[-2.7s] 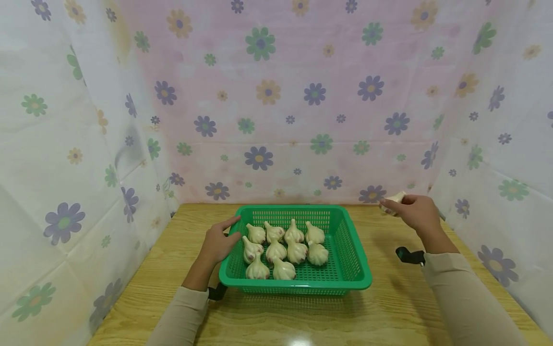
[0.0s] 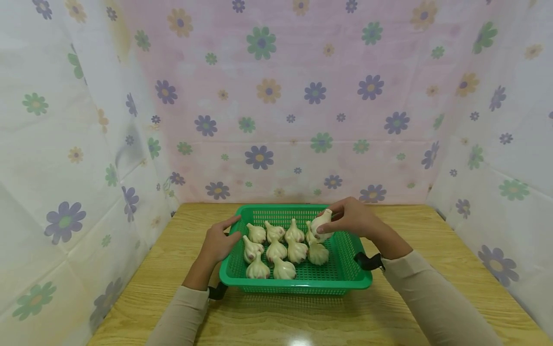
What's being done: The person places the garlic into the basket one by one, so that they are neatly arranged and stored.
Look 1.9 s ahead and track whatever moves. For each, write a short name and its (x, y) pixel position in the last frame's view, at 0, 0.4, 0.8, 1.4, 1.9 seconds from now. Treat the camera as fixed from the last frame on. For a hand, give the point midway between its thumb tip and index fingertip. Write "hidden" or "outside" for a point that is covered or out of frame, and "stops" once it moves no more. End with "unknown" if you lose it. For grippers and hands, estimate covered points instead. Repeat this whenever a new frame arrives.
white garlic bulb: (321, 227) (314, 245) (311, 260) (309, 269) (309, 272)
right hand: (327, 230) (318, 246) (313, 259) (312, 267) (313, 269)

